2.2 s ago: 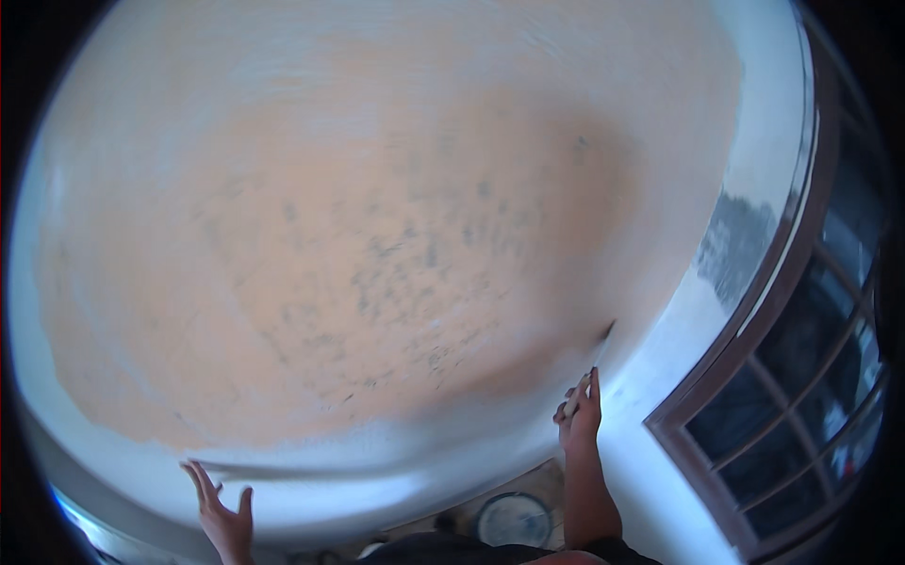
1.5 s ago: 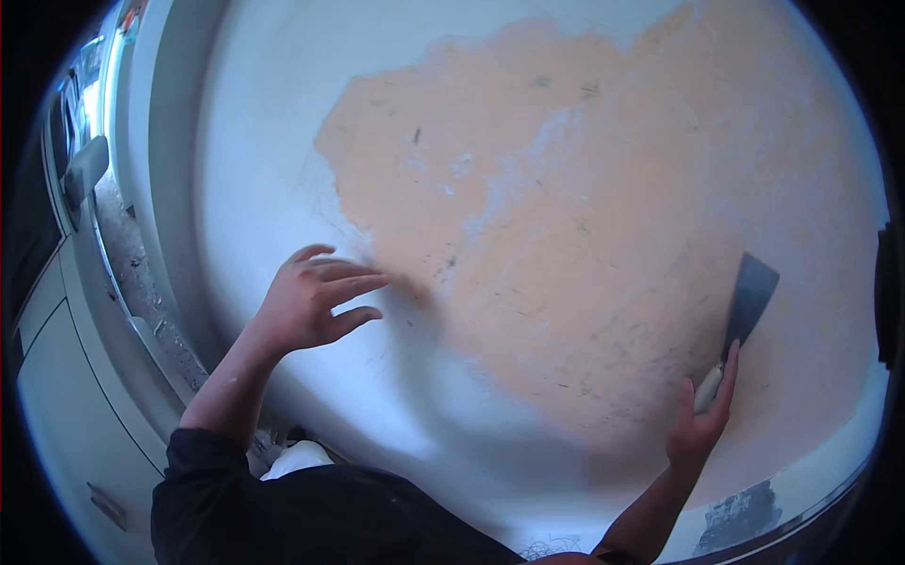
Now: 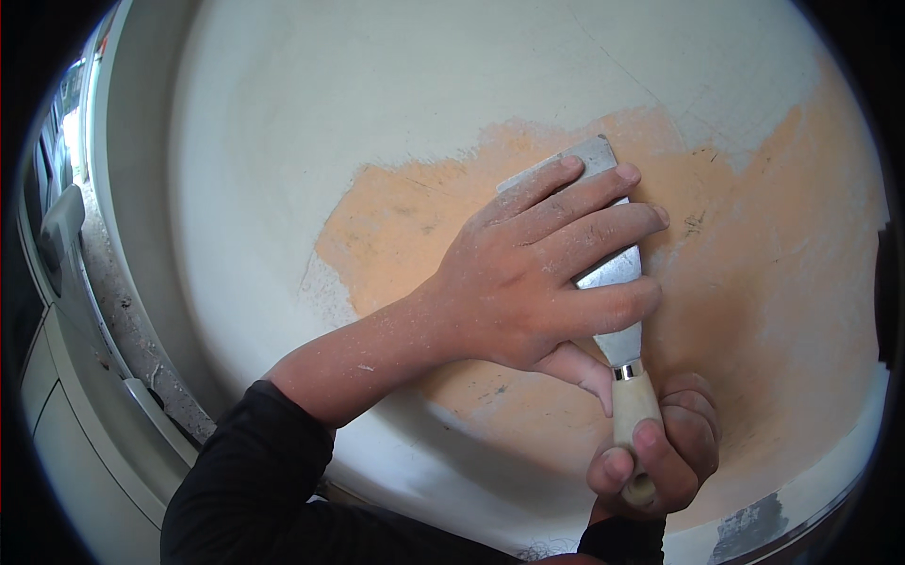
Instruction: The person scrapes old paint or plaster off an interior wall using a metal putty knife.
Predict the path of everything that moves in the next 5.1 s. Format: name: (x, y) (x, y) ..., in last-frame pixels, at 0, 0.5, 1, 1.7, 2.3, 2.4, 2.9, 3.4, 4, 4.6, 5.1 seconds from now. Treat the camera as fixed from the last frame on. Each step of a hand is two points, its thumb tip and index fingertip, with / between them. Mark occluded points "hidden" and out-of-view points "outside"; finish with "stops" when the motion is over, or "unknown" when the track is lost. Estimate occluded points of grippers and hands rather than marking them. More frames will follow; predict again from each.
metal putty knife with cream handle: (618, 332) (621, 324) (622, 332) (625, 324) (623, 332) (627, 317) (628, 321) (630, 316) (623, 318) (621, 313) (622, 307)
left hand: (612, 407)/(631, 287) (615, 402)/(630, 277) (618, 399)/(642, 277) (616, 395)/(639, 270) (603, 404)/(631, 265) (604, 401)/(630, 259) (606, 388)/(632, 250) (603, 390)/(633, 251) (599, 387)/(628, 250) (598, 380)/(622, 242) (599, 389)/(623, 254)
right hand: (595, 458)/(644, 431) (626, 468)/(659, 424) (617, 481)/(664, 426) (615, 459)/(670, 423) (608, 447)/(661, 429) (607, 438)/(662, 418) (617, 425)/(675, 408) (615, 424)/(669, 407) (599, 425)/(659, 410) (605, 408)/(664, 398) (596, 422)/(660, 405)

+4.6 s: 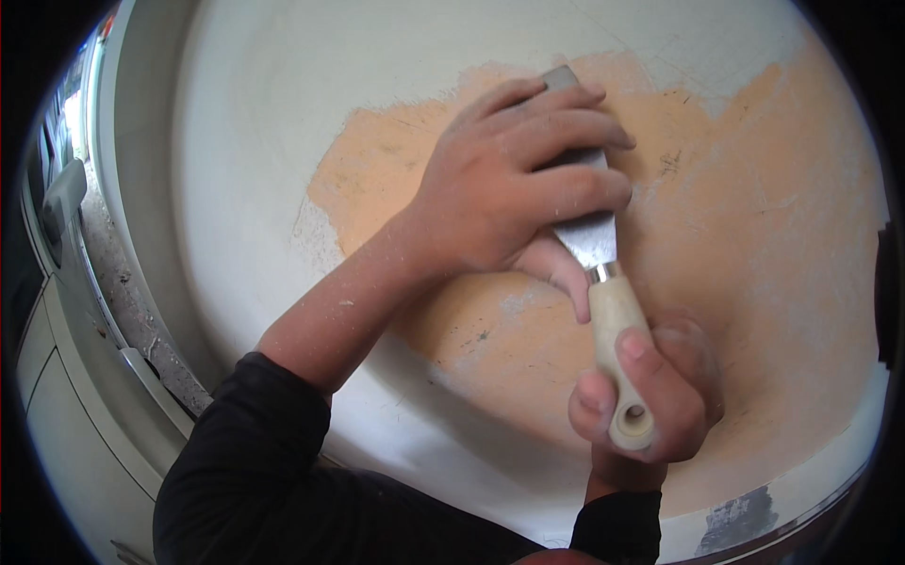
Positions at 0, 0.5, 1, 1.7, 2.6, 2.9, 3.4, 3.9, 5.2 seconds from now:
metal putty knife with cream handle: (594, 246) (594, 238) (597, 231) (590, 254) (581, 247) (583, 253) (587, 232) (586, 227) (581, 240)
left hand: (574, 322)/(596, 182) (575, 330)/(597, 193) (583, 306)/(605, 180) (574, 328)/(595, 195) (575, 318)/(592, 201) (578, 319)/(595, 201) (578, 308)/(598, 195) (580, 303)/(594, 173) (567, 308)/(590, 191)
right hand: (579, 344)/(639, 327) (570, 359)/(635, 334) (573, 349)/(632, 325) (568, 370)/(626, 347) (577, 353)/(618, 338) (575, 358)/(615, 347) (579, 341)/(618, 325) (572, 335)/(632, 310) (593, 344)/(620, 296)

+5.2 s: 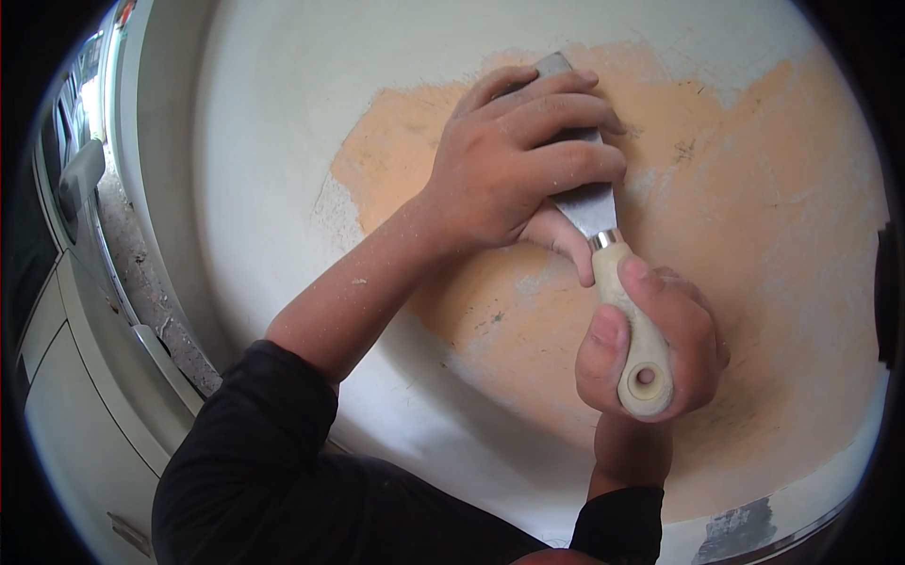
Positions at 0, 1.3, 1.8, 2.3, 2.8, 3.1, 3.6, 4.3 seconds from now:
metal putty knife with cream handle: (595, 218) (603, 205) (604, 201) (597, 206) (600, 208) (598, 217) (596, 203) (598, 196)

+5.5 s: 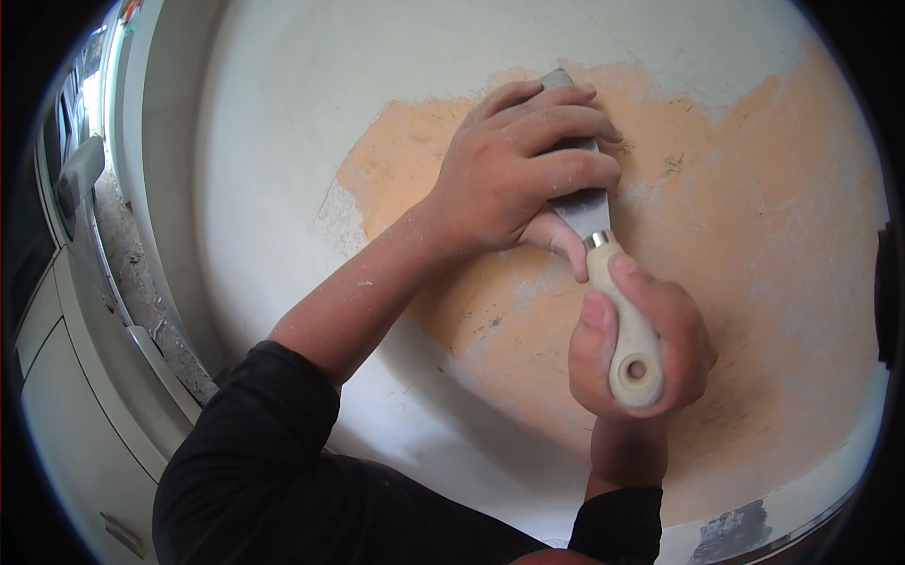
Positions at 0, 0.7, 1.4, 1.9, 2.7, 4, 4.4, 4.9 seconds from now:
metal putty knife with cream handle: (588, 219) (587, 211) (586, 218) (588, 213) (577, 214) (579, 208) (576, 187) (623, 330)
left hand: (581, 284)/(601, 177) (579, 279)/(600, 172) (580, 278)/(598, 169) (578, 277)/(600, 169) (570, 283)/(591, 176) (568, 277)/(587, 172) (576, 256)/(590, 151) (532, 284)/(603, 150)
right hand: (596, 296)/(622, 264) (590, 293)/(618, 260) (593, 289)/(619, 258) (589, 285)/(617, 255) (581, 295)/(609, 264) (585, 279)/(614, 251) (577, 266)/(607, 237) (625, 425)/(644, 402)

